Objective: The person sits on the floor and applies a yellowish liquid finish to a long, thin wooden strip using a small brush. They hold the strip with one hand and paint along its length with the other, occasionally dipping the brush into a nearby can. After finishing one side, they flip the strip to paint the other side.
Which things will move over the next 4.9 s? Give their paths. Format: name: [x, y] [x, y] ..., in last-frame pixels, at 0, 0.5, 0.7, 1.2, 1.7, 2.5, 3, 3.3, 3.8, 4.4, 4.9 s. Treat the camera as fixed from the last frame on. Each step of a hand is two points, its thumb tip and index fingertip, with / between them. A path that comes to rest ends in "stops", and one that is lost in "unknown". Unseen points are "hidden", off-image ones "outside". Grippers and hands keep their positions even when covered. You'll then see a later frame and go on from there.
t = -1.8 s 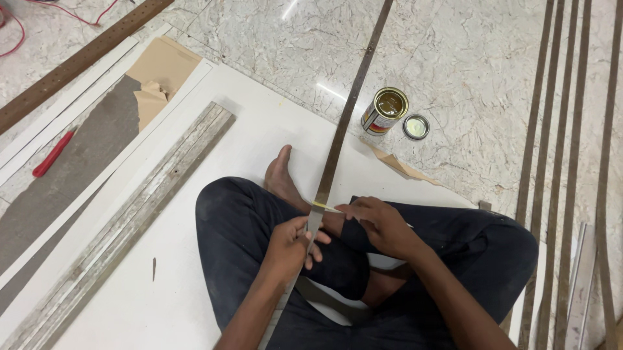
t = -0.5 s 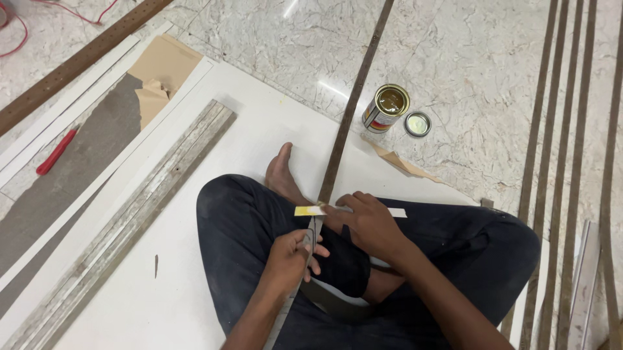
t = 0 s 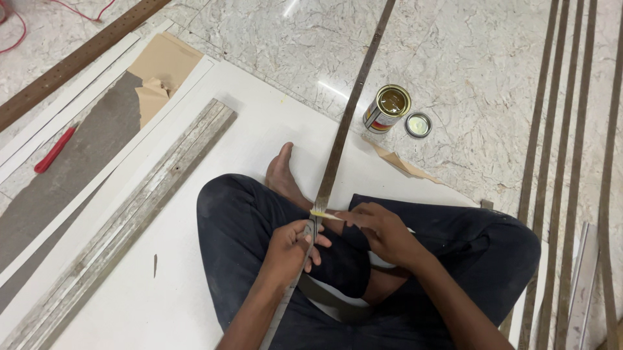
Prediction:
small flat applicator stick: [343, 221] [330, 211] [348, 195] [348, 209] [348, 202] [345, 208] [342, 208] [347, 204] [346, 199] [351, 224] [345, 218]
left hand: [310, 233]/[323, 230] [311, 244]/[321, 237] [313, 237]/[322, 233] [306, 244]/[315, 234] [307, 239]/[320, 234] [310, 236]/[322, 229] [317, 234]/[327, 232] [312, 248]/[320, 238] [311, 249]/[324, 247] [317, 231]/[329, 225] [312, 234]/[324, 223]
right hand: [363, 229]/[338, 214] [352, 217]/[322, 201] [363, 205]/[339, 190] [364, 219]/[344, 203] [362, 209]/[336, 194] [358, 217]/[331, 201] [360, 217]/[333, 202] [369, 218]/[343, 201] [364, 209]/[342, 193] [368, 237]/[345, 218] [369, 227]/[341, 208]

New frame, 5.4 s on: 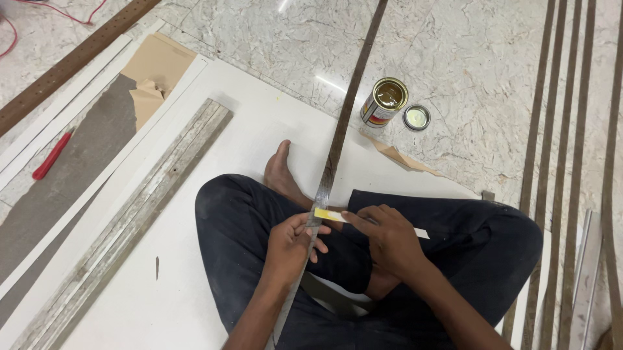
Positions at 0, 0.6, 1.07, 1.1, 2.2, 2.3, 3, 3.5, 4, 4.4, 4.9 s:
small flat applicator stick: [352, 220] [350, 228] [355, 197] [355, 199] [340, 212] [339, 225] [342, 210] [343, 216] [341, 204] [344, 234] [353, 224]
left hand: [312, 228]/[322, 218] [310, 228]/[323, 217] [307, 247]/[318, 238] [306, 250]/[318, 241] [310, 238]/[323, 231] [310, 238]/[323, 232] [313, 234]/[326, 229] [307, 256]/[320, 248] [304, 245]/[317, 240] [303, 243]/[317, 239] [306, 234]/[319, 230]
right hand: [373, 231]/[345, 212] [353, 229]/[356, 243] [373, 215]/[354, 193] [374, 215]/[354, 193] [362, 227]/[335, 207] [362, 240]/[332, 219] [362, 222]/[342, 207] [366, 230]/[338, 210] [363, 216]/[337, 199] [360, 248]/[332, 228] [378, 239]/[348, 214]

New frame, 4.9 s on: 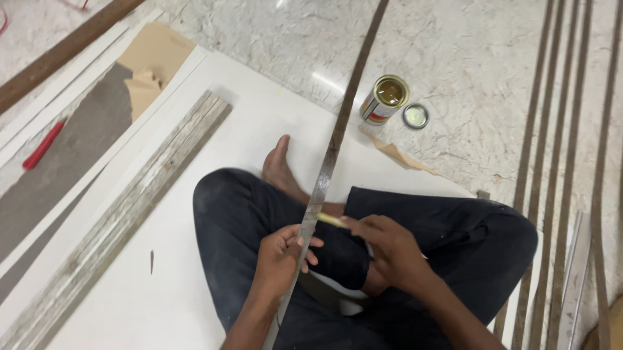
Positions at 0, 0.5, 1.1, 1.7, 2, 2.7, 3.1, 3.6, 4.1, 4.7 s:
long thin brown laminate strip: [326, 175] [339, 141] [350, 102] [340, 104] [342, 101] [362, 77] [362, 70] [350, 80] [337, 115] [334, 126]
small flat applicator stick: [349, 226] [441, 215] [444, 109] [421, 93] [423, 114] [415, 119] [412, 119] [405, 124] [369, 152] [363, 146]
left hand: [302, 236]/[315, 232] [310, 223]/[320, 223] [309, 200]/[314, 192] [304, 199]/[309, 188] [304, 199]/[310, 191] [306, 200]/[309, 190] [305, 198]/[308, 190] [303, 196]/[310, 193] [307, 199]/[319, 196] [304, 205]/[315, 193]
right hand: [373, 241]/[344, 216] [440, 210]/[433, 192] [437, 117]/[432, 112] [410, 104]/[412, 99] [421, 123]/[422, 114] [414, 130]/[411, 128] [413, 125]/[411, 119] [409, 121]/[395, 124] [391, 177]/[377, 157] [379, 164]/[362, 142]

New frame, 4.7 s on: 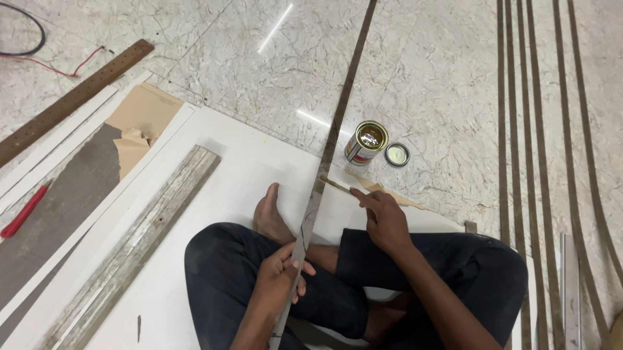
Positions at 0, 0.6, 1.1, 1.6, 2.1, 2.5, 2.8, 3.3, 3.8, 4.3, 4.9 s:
long thin brown laminate strip: [322, 175] [319, 183] [316, 190] [315, 193] [319, 188] [318, 191] [315, 192] [316, 194] [316, 193] [315, 193] [315, 199]
small flat applicator stick: [352, 192] [345, 216] [350, 232] [347, 249] [357, 186] [347, 181] [337, 184] [343, 183] [345, 175] [339, 189] [341, 186]
right hand: [370, 210]/[351, 189] [364, 234]/[344, 210] [359, 244]/[352, 231] [357, 251]/[352, 264] [374, 197]/[355, 178] [368, 193]/[342, 177] [356, 193]/[331, 182] [359, 193]/[336, 178] [366, 191]/[343, 173] [361, 198]/[335, 181] [363, 198]/[337, 182]

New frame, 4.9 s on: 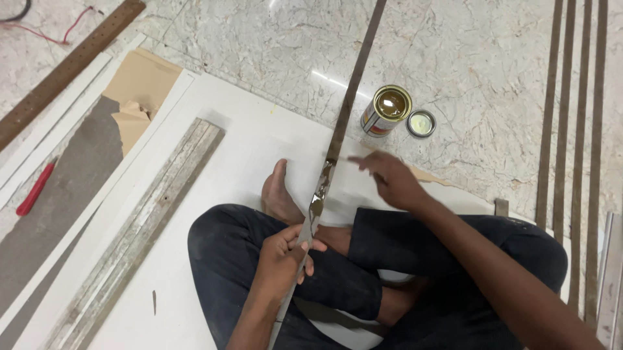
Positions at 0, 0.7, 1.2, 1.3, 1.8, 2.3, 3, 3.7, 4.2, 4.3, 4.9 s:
small flat applicator stick: [354, 160] [359, 167] [350, 166] [346, 179] [361, 179] [351, 154] [349, 189] [351, 195] [349, 169] [345, 188] [341, 205]
left hand: [307, 242]/[317, 229] [309, 242]/[319, 230] [309, 242]/[319, 227] [308, 243]/[320, 231] [310, 241]/[322, 230] [311, 238]/[323, 228] [314, 228]/[327, 221] [313, 228]/[325, 222] [311, 240]/[320, 229] stops
right hand: [379, 173]/[351, 156] [384, 180]/[351, 165] [376, 173]/[347, 162] [373, 191]/[343, 178] [382, 189]/[350, 174] [378, 164]/[348, 153] [368, 200]/[333, 187] [378, 207]/[347, 193] [374, 184]/[344, 170] [371, 200]/[340, 185] [358, 216]/[325, 206]

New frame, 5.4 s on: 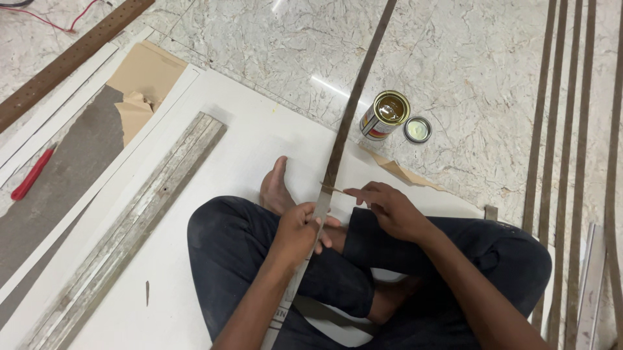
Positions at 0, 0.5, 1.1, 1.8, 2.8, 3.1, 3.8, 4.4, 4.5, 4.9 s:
small flat applicator stick: [349, 193] [345, 184] [349, 203] [345, 202] [342, 202] [350, 208] [343, 213] [345, 190] [345, 192] [350, 209]
left hand: [319, 218]/[331, 213] [315, 232]/[324, 225] [312, 240]/[321, 229] [315, 229]/[327, 218] [315, 234]/[327, 225] [312, 257]/[321, 244] [315, 243]/[326, 230] [308, 248]/[319, 236] stops
right hand: [374, 208]/[345, 192] [368, 193]/[336, 180] [375, 215]/[345, 200] [370, 215]/[340, 199] [370, 217]/[338, 201] [377, 219]/[345, 204] [371, 228]/[340, 210] [366, 206]/[336, 189] [368, 203]/[340, 188] [377, 223]/[346, 207]

